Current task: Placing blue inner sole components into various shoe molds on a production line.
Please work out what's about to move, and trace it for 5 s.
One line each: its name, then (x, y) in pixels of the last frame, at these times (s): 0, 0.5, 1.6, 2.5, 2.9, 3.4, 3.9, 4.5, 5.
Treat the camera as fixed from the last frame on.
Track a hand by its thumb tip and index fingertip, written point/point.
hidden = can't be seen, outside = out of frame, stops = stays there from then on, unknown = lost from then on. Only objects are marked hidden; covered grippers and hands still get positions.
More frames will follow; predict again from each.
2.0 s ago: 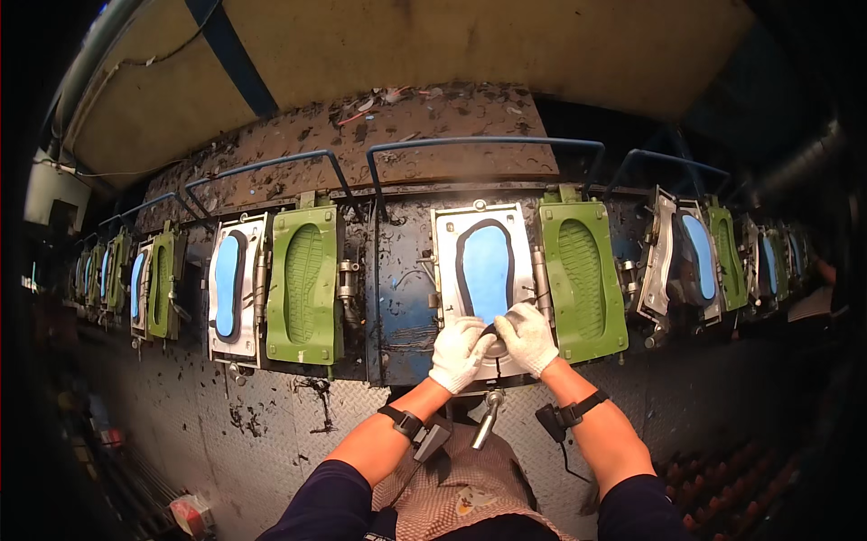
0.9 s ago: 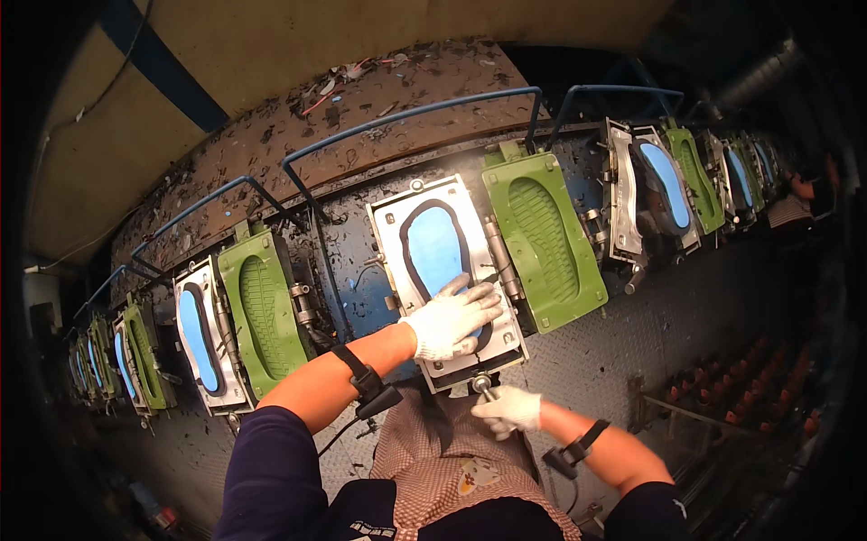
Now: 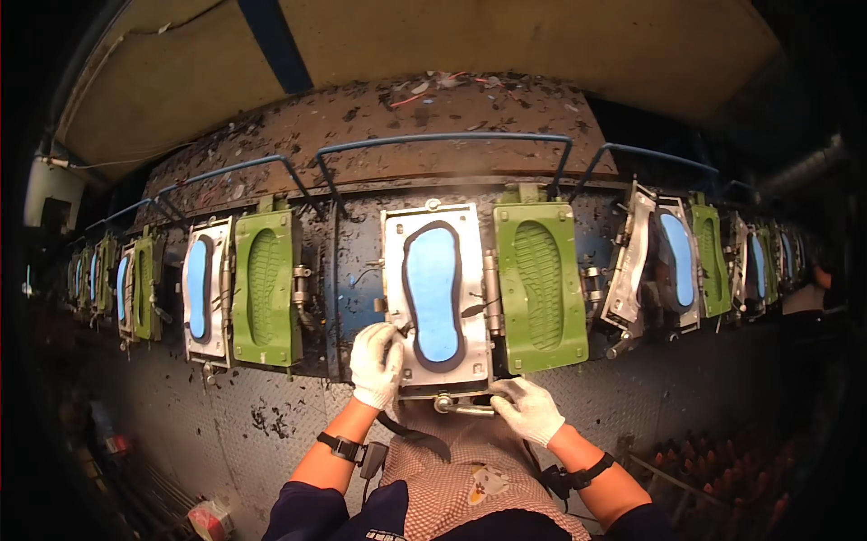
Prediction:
silver hinged mold frame: (653, 261) (653, 261) (666, 265) (688, 261) (688, 261) (673, 266) stops
metal clamp lever: (619, 346) (619, 346) (619, 346) (619, 346) (619, 346) (684, 352) (694, 342) stops
left hand: (399, 345)/(391, 328) (575, 369)/(579, 340) (654, 319)/(610, 298) (672, 319)/(670, 302) (675, 321)/(682, 303) (671, 320)/(680, 297) (566, 248)/(558, 255) (674, 318)/(675, 301) (668, 308)/(671, 295)
right hand: (494, 402)/(495, 388) (652, 261)/(646, 245) (673, 233)/(666, 224) (670, 278)/(669, 274) (658, 241)/(656, 226) (671, 376)/(665, 377) (682, 358)/(675, 351) (677, 313)/(673, 313) (700, 352)/(693, 350)

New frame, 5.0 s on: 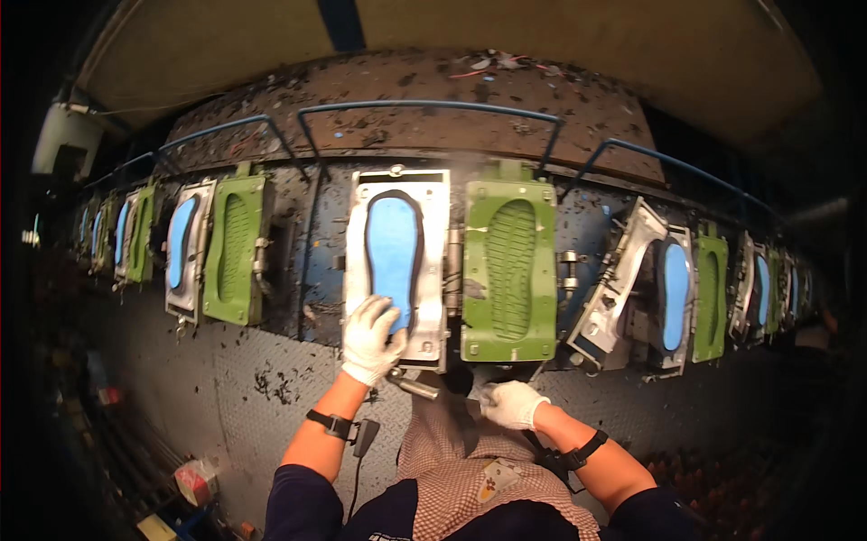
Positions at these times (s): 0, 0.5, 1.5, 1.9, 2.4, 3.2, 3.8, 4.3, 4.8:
silver hinged mold frame: (637, 291) (645, 282) (667, 298) (667, 298) (653, 299) (662, 299) stops
metal clamp lever: hidden hidden (651, 405) (651, 405) (651, 405) (664, 387) (672, 388) stops
left hand: (398, 327)/(395, 309) (584, 351)/(581, 322) (653, 338)/(654, 327) (652, 357)/(654, 342) (654, 363)/(664, 337) (557, 285)/(561, 289) (653, 258)/(649, 249) (652, 256)/(649, 247) (730, 327)/(728, 303)
right hand: (483, 410)/(485, 402) (642, 279)/(638, 263) (661, 331)/(656, 325) (659, 291)/(658, 285) (673, 342)/(668, 334) (655, 398)/(650, 388) (656, 254)/(649, 254) (685, 277)/(677, 274) (743, 284)/(742, 274)

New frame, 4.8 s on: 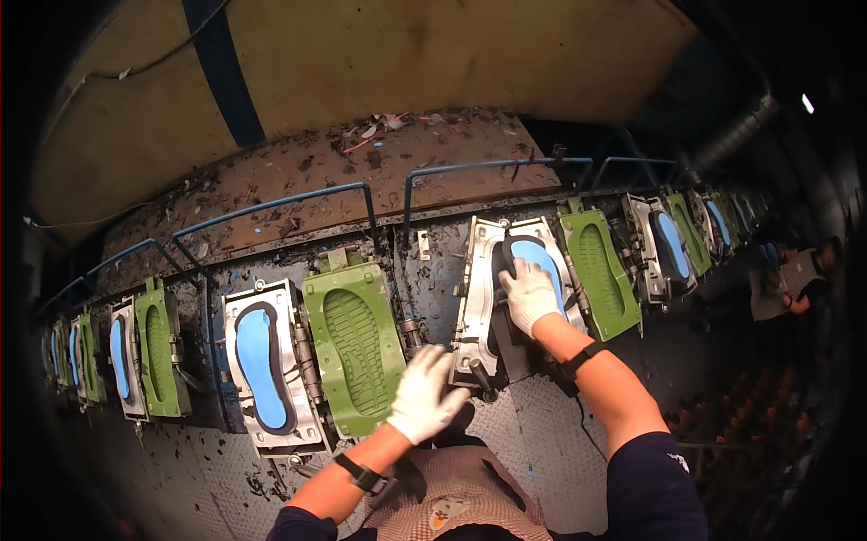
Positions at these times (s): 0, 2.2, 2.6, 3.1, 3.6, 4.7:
silver hinged mold frame: (512, 298) (524, 297) (535, 295) (542, 291) stops
metal clamp lever: (484, 380) (484, 380) (577, 374) (599, 361) stops
left hand: (450, 382)/(433, 348) (556, 363)/(569, 324) (548, 333)/(551, 295) (450, 345)/(439, 343) (663, 317)/(652, 294) (673, 277)/(673, 262)
right hand: (516, 295)/(509, 281) (575, 367)/(570, 365) (576, 387)/(574, 382) (602, 367)/(595, 353) (641, 241)/(641, 232) (666, 241)/(658, 234)

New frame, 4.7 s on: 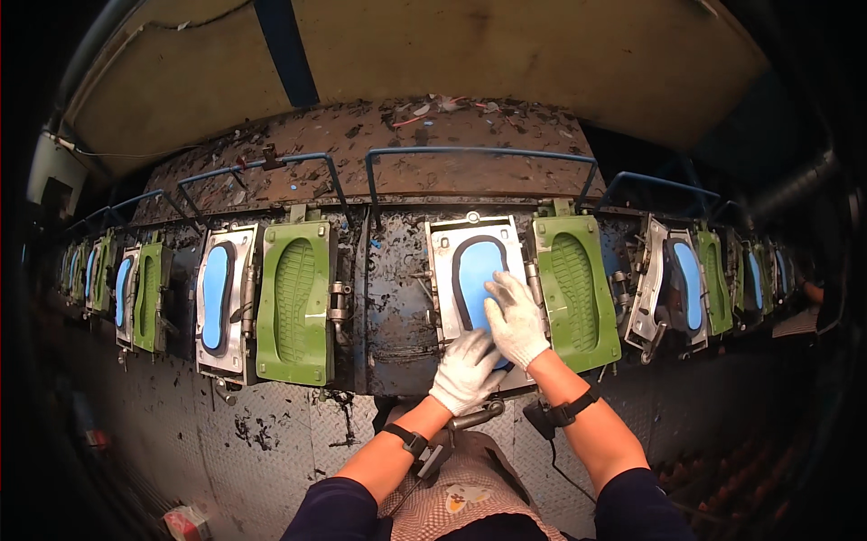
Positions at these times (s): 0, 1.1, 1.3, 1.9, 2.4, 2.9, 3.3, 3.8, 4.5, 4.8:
silver hinged mold frame: (481, 298) (482, 308) (496, 307) stops
metal clamp lever: (475, 417) (504, 411) (513, 412) (522, 403) (540, 404) (540, 404) (540, 404) hidden hidden hidden
left hand: (494, 366)/(491, 341) (495, 370)/(518, 337) (483, 309)/(482, 274) (409, 303)/(404, 293) (511, 269)/(502, 244) (639, 335)/(613, 308) (666, 350)/(633, 332) (680, 334)/(687, 317) (686, 339)/(690, 324) (681, 339)/(688, 326)
right hand: (485, 302)/(487, 285) (521, 423)/(524, 417) (530, 410)/(531, 407) (529, 406)/(530, 385) (671, 304)/(680, 288) (669, 269)/(668, 265) (719, 251)/(721, 231) (698, 334)/(695, 322) (666, 262)/(664, 250) (708, 309)/(704, 299)

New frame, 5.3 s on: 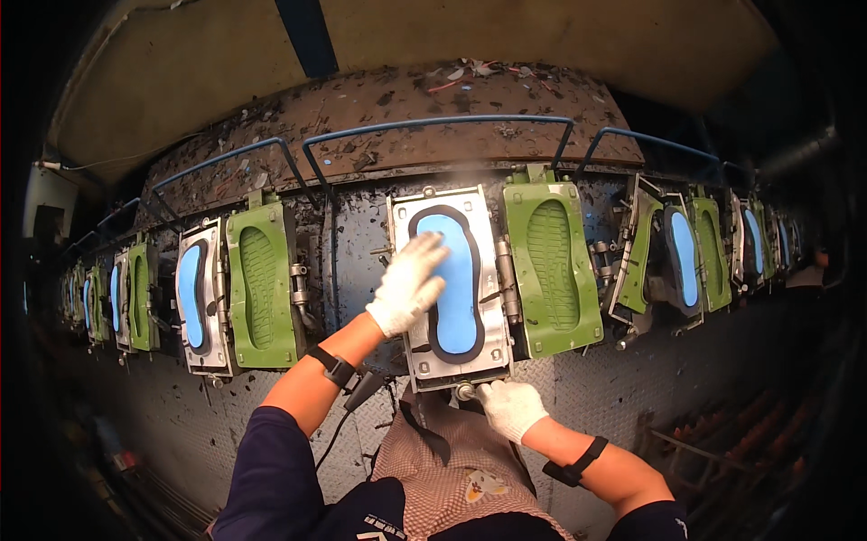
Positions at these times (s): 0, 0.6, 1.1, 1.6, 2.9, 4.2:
green hinged mold frame: (657, 257) (657, 257) (672, 253) (667, 264) (675, 260) (688, 262)
metal clamp lever: (475, 394) (495, 396) (495, 396) (495, 396) hidden hidden
left hand: (444, 285)/(442, 242) (345, 301)/(342, 295) (629, 301)/(612, 275) (666, 322)/(627, 300) (688, 319)/(686, 301) (574, 289)/(577, 290)
right hand: (489, 401)/(489, 394) (633, 312)/(634, 300) (666, 252)/(658, 232) (723, 241)/(732, 213) (688, 253)/(685, 242) (745, 277)/(745, 268)

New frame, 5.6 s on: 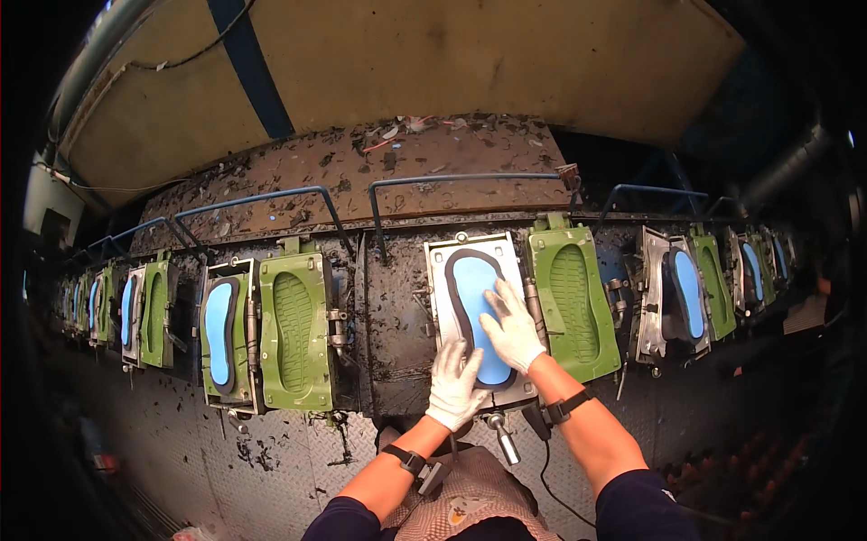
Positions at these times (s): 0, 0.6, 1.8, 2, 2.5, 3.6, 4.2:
metal clamp lever: (504, 441) (504, 441) (503, 420) (514, 415) (529, 414) (529, 414) hidden
left hand: (487, 385)/(471, 350) (495, 384)/(494, 366) (381, 285)/(400, 289) (404, 337)/(411, 344) (610, 373)/(597, 349) (681, 342)/(683, 325) (686, 345)/(687, 330)
right hand: (483, 325)/(490, 296) (493, 347)/(495, 340) (513, 421)/(513, 419) (512, 416)/(512, 411) (665, 298)/(664, 286) (689, 331)/(683, 318) (683, 290)/(682, 281)

